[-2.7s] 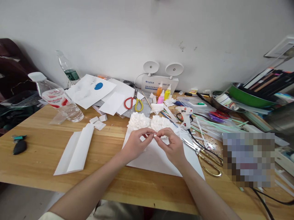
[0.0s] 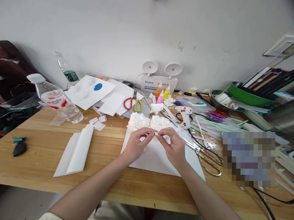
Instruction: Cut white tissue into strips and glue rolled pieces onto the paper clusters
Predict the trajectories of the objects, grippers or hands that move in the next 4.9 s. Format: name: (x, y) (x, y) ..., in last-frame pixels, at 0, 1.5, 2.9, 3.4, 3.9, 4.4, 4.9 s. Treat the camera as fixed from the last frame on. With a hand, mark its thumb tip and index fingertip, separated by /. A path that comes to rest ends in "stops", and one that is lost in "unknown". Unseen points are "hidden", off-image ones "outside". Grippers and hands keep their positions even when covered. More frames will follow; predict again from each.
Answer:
left hand: (154, 133)/(158, 133) (155, 135)/(158, 134) (155, 135)/(158, 135) (157, 136)/(159, 135) (155, 135)/(155, 132) (155, 136)/(158, 132) (158, 138)/(158, 137)

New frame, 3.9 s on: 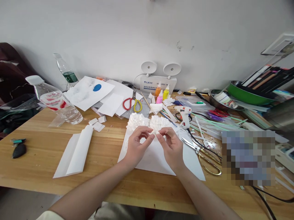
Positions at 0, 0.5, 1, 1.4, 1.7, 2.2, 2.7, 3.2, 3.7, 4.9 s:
white hot glue gun: (184, 112) (184, 112) (184, 112) (184, 112) (184, 112) (184, 112) (184, 112) (215, 103) (173, 127) (176, 125)
small white tissue piece: (155, 132) (155, 133) (156, 135) (151, 130) (149, 128) (148, 126) (151, 129) (152, 132) (158, 139) (158, 139)
left hand: (154, 136)/(154, 132) (154, 136)/(157, 132) (157, 138)/(157, 137) (150, 130)/(151, 132) (148, 128)/(148, 130) (147, 128)/(148, 128) (151, 131)/(151, 132) (150, 134)/(152, 133) (155, 140)/(158, 138) (155, 140)/(158, 137)
right hand: (159, 134)/(159, 134) (158, 136)/(158, 135) (157, 136)/(160, 135) (162, 131)/(161, 132) (173, 124)/(173, 130) (202, 133)/(204, 135) (181, 119)/(185, 120) (197, 112)/(202, 115) (165, 134)/(161, 135) (163, 136)/(162, 135)

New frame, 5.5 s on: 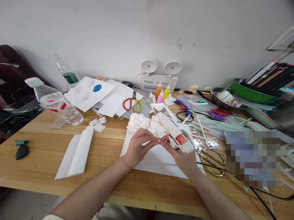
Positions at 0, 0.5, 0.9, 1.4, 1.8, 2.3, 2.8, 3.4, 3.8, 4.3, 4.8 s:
white hot glue gun: (177, 134) (180, 134) (180, 134) (190, 132) (181, 137) (180, 138) (181, 137) (181, 137) (180, 138) (181, 135) (195, 112)
small white tissue piece: (159, 141) (160, 140) (159, 140) (148, 129) (148, 129) (148, 129) (149, 129) (149, 129) (148, 129) (148, 129) (145, 127)
left hand: (158, 143)/(161, 140) (159, 143)/(162, 139) (158, 142)/(159, 141) (148, 130)/(148, 132) (147, 130)/(148, 132) (148, 130)/(148, 131) (148, 131)/(149, 132) (147, 130)/(148, 132) (147, 130)/(148, 131) (147, 130)/(148, 133) (144, 128)/(145, 130)
right hand: (162, 141)/(164, 139) (163, 140)/(165, 140) (164, 140)/(165, 141) (179, 138)/(176, 143) (174, 145)/(175, 152) (172, 146)/(174, 153) (173, 146)/(178, 153) (174, 146)/(178, 151) (173, 147)/(177, 153) (173, 143)/(176, 149) (185, 115)/(185, 117)

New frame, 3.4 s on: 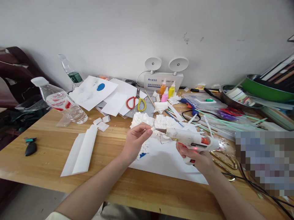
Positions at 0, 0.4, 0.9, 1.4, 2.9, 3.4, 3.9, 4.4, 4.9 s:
white hot glue gun: (189, 138) (188, 139) (188, 136) (203, 111) (194, 110) stops
small white tissue piece: (153, 129) (153, 128) (152, 129) (150, 127) (151, 148) (143, 156) (144, 154) (146, 153) (143, 153)
left hand: (152, 130)/(153, 132) (152, 130)/(152, 131) (151, 130)/(152, 133) (148, 128)/(149, 130) (150, 149)/(152, 150) (143, 159)/(140, 161) (140, 157)/(138, 159) (141, 156)/(139, 158) (139, 156)/(136, 162)
right hand: (180, 147)/(185, 153) (179, 148)/(183, 155) (179, 144)/(182, 150) (192, 114)/(191, 116) (195, 123)/(193, 125) (198, 122)/(191, 126) (201, 123)/(193, 126) (203, 123)/(195, 126) (204, 123)/(196, 127)

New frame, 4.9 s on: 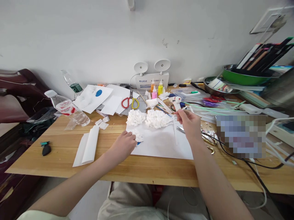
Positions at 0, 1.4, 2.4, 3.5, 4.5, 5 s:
left hand: (134, 144)/(132, 149) (136, 143)/(136, 145) (136, 143)/(135, 144) (172, 123)/(173, 128) (97, 108)/(98, 110) (95, 119)/(93, 121)
right hand: (179, 110)/(175, 114) (178, 110)/(174, 114) (179, 110)/(174, 115) (183, 108)/(178, 112) (169, 115)/(168, 116) (182, 110)/(181, 111)

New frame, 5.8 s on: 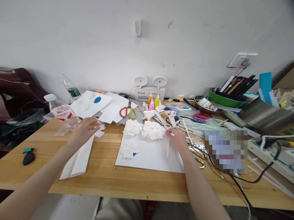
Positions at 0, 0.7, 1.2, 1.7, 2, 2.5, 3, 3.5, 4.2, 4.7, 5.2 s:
small white tissue piece: (100, 127) (98, 124) (99, 126) (151, 129) (153, 131) (147, 133) (149, 136) (149, 137) stops
left hand: (99, 125)/(100, 122) (96, 124)/(99, 123) (101, 125)/(102, 123) (150, 130)/(153, 129) (154, 129)/(155, 132) (147, 134)/(148, 138) (147, 137)/(148, 141) (147, 138)/(148, 141) (148, 138)/(149, 140) (149, 138)/(151, 139) (149, 138)/(153, 138)
right hand: (167, 132)/(166, 133) (172, 126)/(174, 125) (166, 128)/(168, 127) (154, 134)/(156, 134) (153, 134)/(152, 134) (149, 134)/(148, 134) (151, 137)/(151, 138) stops

